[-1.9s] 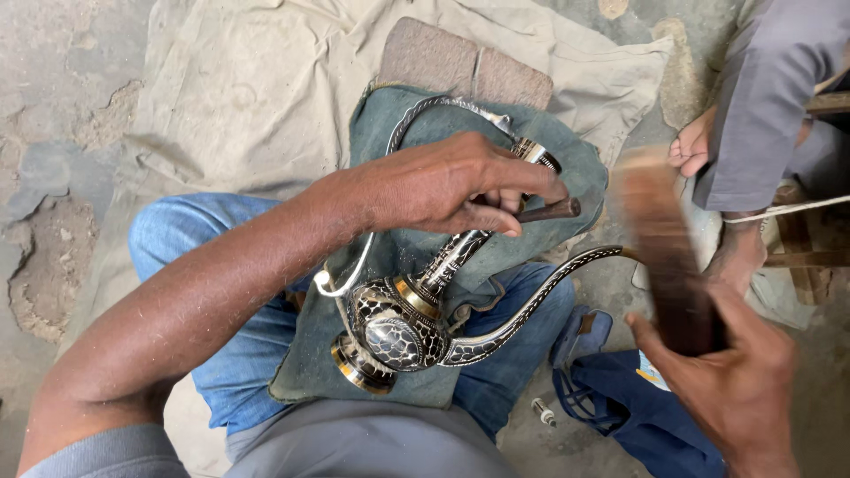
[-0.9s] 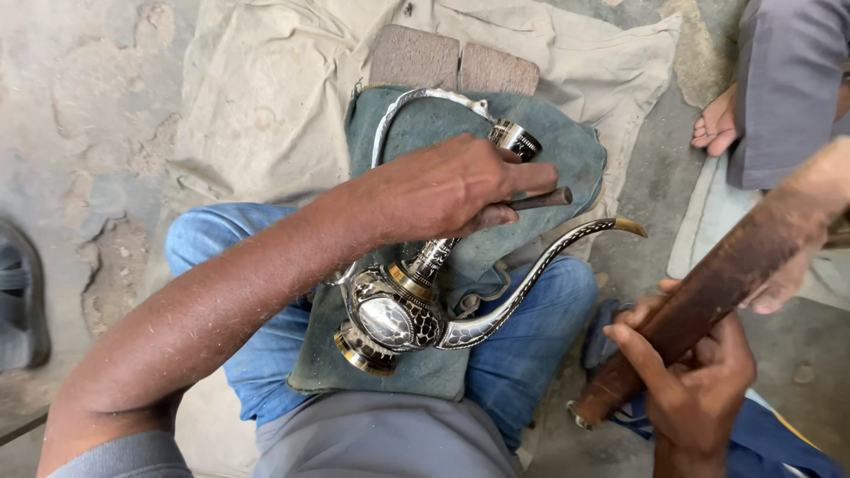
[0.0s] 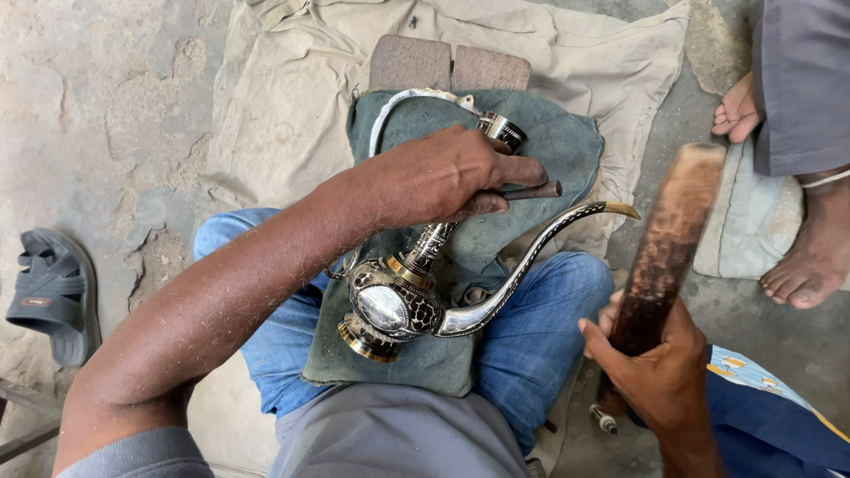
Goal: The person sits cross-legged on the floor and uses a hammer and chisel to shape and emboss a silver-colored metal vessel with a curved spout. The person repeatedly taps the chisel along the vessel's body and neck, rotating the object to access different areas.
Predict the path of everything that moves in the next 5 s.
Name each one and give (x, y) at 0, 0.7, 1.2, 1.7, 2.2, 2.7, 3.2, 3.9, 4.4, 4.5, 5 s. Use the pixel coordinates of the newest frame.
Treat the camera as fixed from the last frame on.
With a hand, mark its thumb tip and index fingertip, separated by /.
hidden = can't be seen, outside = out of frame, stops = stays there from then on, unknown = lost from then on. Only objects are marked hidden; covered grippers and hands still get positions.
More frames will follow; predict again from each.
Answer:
engraved metal vessel with curved spout: (421, 254) (421, 254) (421, 254) (422, 245) (428, 249) (436, 245) (438, 226) (436, 217) (417, 256) (412, 269) (394, 290)
small metal chisel: (525, 193) (523, 197) (335, 217) (333, 251) (335, 308) (333, 301) (351, 191) (350, 215) (320, 262) (312, 274) (296, 291)
wooden mallet stick: (657, 272) (610, 293) (532, 369) (477, 377) (477, 377) (477, 377) (477, 377) (477, 377) (477, 377) (477, 377) (485, 365)
beige rope loop: (353, 298) (353, 298) (353, 298) (353, 298) (372, 317) (361, 316) (420, 238) (429, 230) (408, 283) (404, 294) (409, 340)
left hand: (507, 213)/(543, 174) (518, 210)/(566, 184) (373, 227)/(368, 195) (360, 258)/(350, 239) (355, 308)/(362, 250) (357, 294)/(349, 246) (403, 196)/(375, 174) (390, 211)/(378, 204) (344, 270)/(342, 264) (332, 282)/(325, 278) (334, 292)/(336, 251)
right hand: (581, 325)/(610, 302) (585, 336)/(612, 314) (525, 370)/(540, 339) (500, 307)/(498, 287) (493, 296)/(487, 281) (495, 303)/(490, 289) (497, 277)/(487, 277) (501, 258)/(491, 265) (499, 275)/(487, 278) (483, 294)/(472, 298) (477, 335)/(477, 335)

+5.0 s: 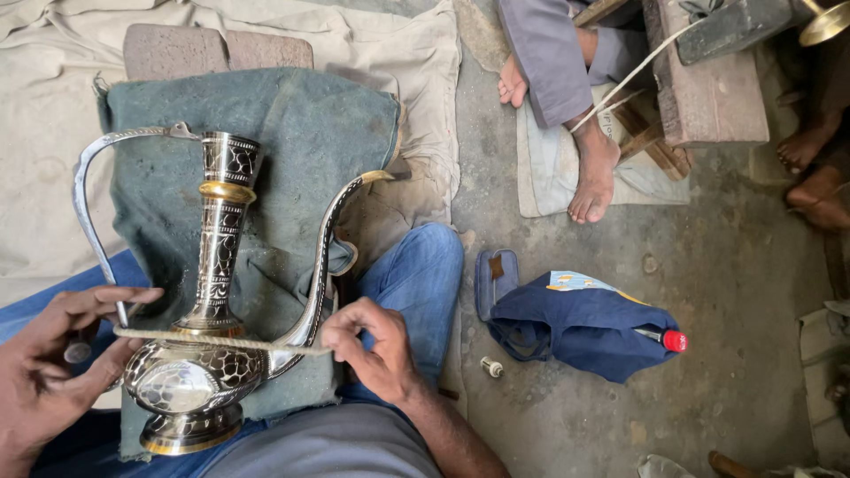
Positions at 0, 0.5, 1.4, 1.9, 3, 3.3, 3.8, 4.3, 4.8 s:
small metal chisel: (78, 348) (125, 293) (219, 184) (218, 177) (230, 178) (229, 179) (228, 181) (232, 185) (187, 164)
wooden mallet stick: (339, 349) (348, 339) (386, 303) (452, 216) (416, 165) (416, 161) (365, 199) (403, 184) (473, 236)
left hand: (142, 334)/(132, 285) (141, 298)/(141, 261) (210, 219)/(210, 189) (224, 211)/(210, 186) (228, 214)/(224, 165) (229, 213)/(225, 164) (230, 217)/(225, 167) (229, 217)/(228, 167) (208, 204)/(191, 149)
right hand: (328, 325)/(330, 326) (322, 244)/(321, 227) (363, 331)/(371, 297) (414, 292)/(437, 249) (423, 244)/(414, 194) (412, 241)/(421, 187) (411, 249)/(407, 187) (423, 260)/(417, 193) (455, 248)/(471, 198)

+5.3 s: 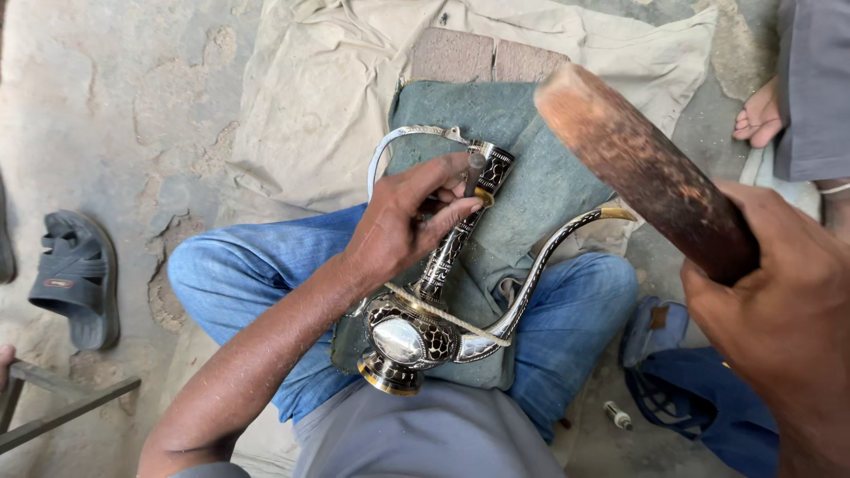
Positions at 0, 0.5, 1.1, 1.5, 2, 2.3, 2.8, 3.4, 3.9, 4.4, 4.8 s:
small metal chisel: (473, 175) (479, 177) (486, 182) (485, 182) (486, 184) (486, 184) (491, 181) (495, 185) (466, 166) stops
wooden mallet stick: (651, 179) (607, 112) (660, 106) (608, 168) (619, 182) (790, 173) (639, 181) (678, 185) (700, 157) (625, 85) (683, 21)
left hand: (475, 207)/(474, 155) (478, 214)/(478, 163) (480, 216)/(483, 164) (484, 218)/(487, 165) (483, 217)/(489, 164) (481, 214)/(487, 167) (486, 213)/(492, 161) (490, 212)/(498, 164) (474, 198)/(466, 164) (473, 192)/(458, 143) (479, 187)/(466, 142)
right hand: (695, 258)/(713, 201) (648, 204)/(647, 139) (634, 179)/(649, 127) (685, 225)/(675, 167) (701, 229)/(686, 178) (718, 211)/(749, 176) (723, 233)/(709, 182) (705, 253)/(703, 202) (704, 225)/(728, 191) (712, 119)/(678, 73) (680, 105)/(651, 60)

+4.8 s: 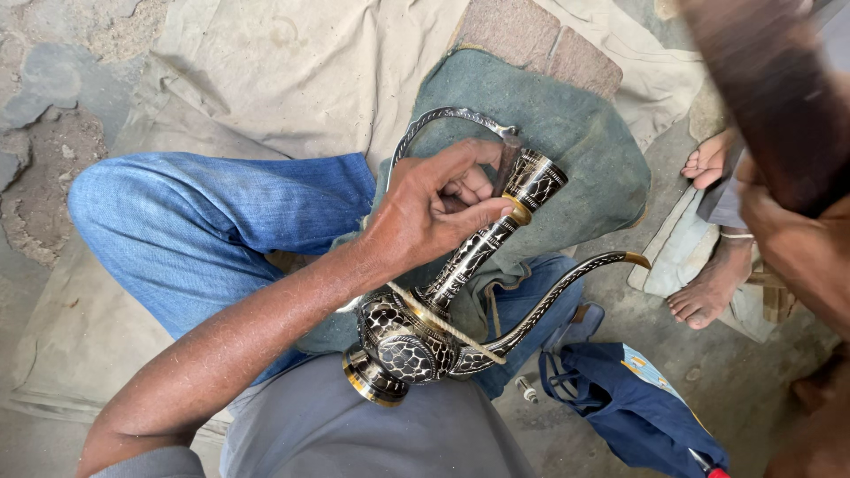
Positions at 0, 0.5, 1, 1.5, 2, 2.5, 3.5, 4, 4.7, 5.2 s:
small metal chisel: (506, 166) (502, 168) (505, 167) (495, 164) (501, 163) (507, 166) (557, 123) (599, 143) stops
wooden mallet stick: (777, 93) (655, 151) (811, 127) (778, 202) (741, 137) (687, 157) (808, 345) (805, 188) (783, 117) (734, 113)
left hand: (520, 201)/(519, 145) (525, 203)/(521, 142) (531, 200)/(527, 142) (526, 196)/(526, 138) (531, 198)/(531, 145) (523, 201)/(524, 144) (563, 163)/(583, 114) (581, 173)/(622, 121) (579, 174)/(614, 111) (576, 173)/(612, 113)
right hand: (730, 172)/(729, 121) (714, 179)/(718, 141) (713, 183)/(719, 164) (708, 221)/(704, 223) (766, 219)/(785, 179) (742, 215)/(763, 164) (726, 370)/(790, 282) (722, 289)/(800, 236) (726, 210)/(808, 126) (711, 207)/(790, 120)

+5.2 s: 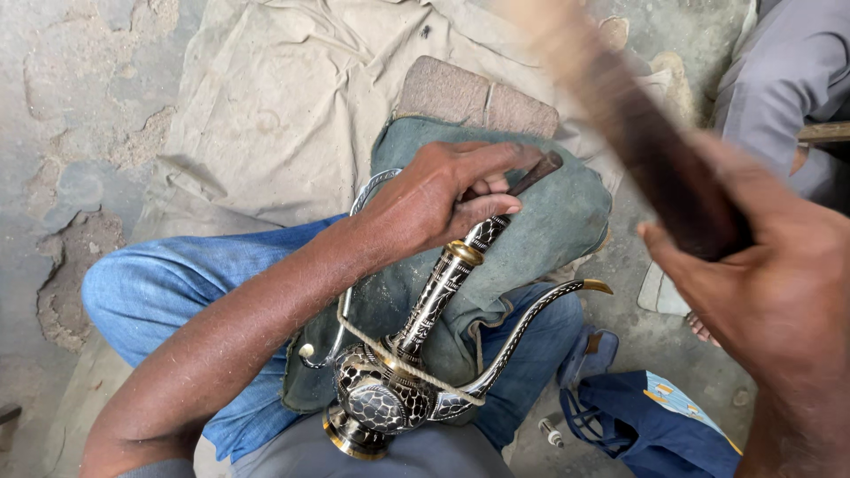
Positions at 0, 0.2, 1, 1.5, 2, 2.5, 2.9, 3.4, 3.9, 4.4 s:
small metal chisel: (531, 177) (526, 181) (514, 167) (509, 172) (499, 168) (514, 178) (517, 179) stops
wooden mallet stick: (644, 139) (594, 163) (665, 166) (736, 174) (793, 302) (785, 134) (665, 174) (638, 175) (649, 141) (611, 147)
left hand: (517, 212)/(538, 154) (518, 211)/(535, 153) (509, 204)/(521, 148) (509, 206)/(519, 148) (507, 206)/(518, 155) (506, 216)/(522, 159) (507, 217)/(524, 159) (508, 223)/(525, 168) stops
right hand: (651, 227)/(692, 139) (651, 229)/(670, 153) (681, 257)/(687, 183) (710, 288)/(694, 223) (710, 270)/(734, 250) (749, 216)/(756, 208) (703, 244)/(700, 194) (698, 228)/(707, 192) (676, 217)/(692, 190) (666, 198)/(678, 161)

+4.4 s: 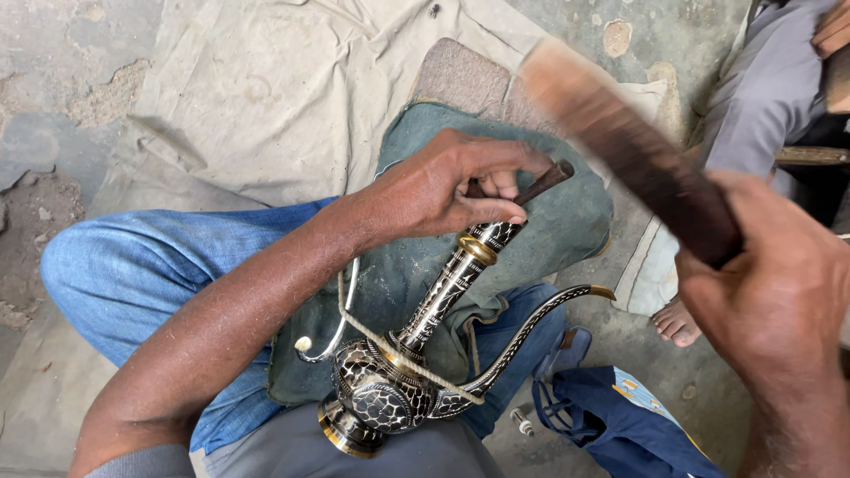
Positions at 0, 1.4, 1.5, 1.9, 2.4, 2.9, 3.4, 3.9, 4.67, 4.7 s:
small metal chisel: (539, 186) (318, 245) (315, 244) (345, 249) (474, 268) (489, 275) (484, 272) stops
wooden mallet stick: (637, 155) (543, 322) (543, 324) (546, 329) (576, 362) (509, 323) (510, 307) (521, 289) (598, 282) (583, 277)
left hand: (523, 222)/(551, 174) (335, 259)/(328, 231) (334, 259)/(325, 231) (366, 273)/(357, 244) (464, 289)/(483, 266) (466, 294)/(500, 264) (458, 292)/(499, 262) (463, 290)/(497, 258) stops
right hand: (686, 212)/(705, 177) (500, 328)/(518, 309) (500, 330)/(518, 310) (501, 337)/(518, 313) (535, 371)/(562, 358) (495, 387)/(524, 356) (506, 375)/(535, 354) (517, 352)/(548, 343) (526, 347)/(554, 336) (522, 346)/(551, 336)

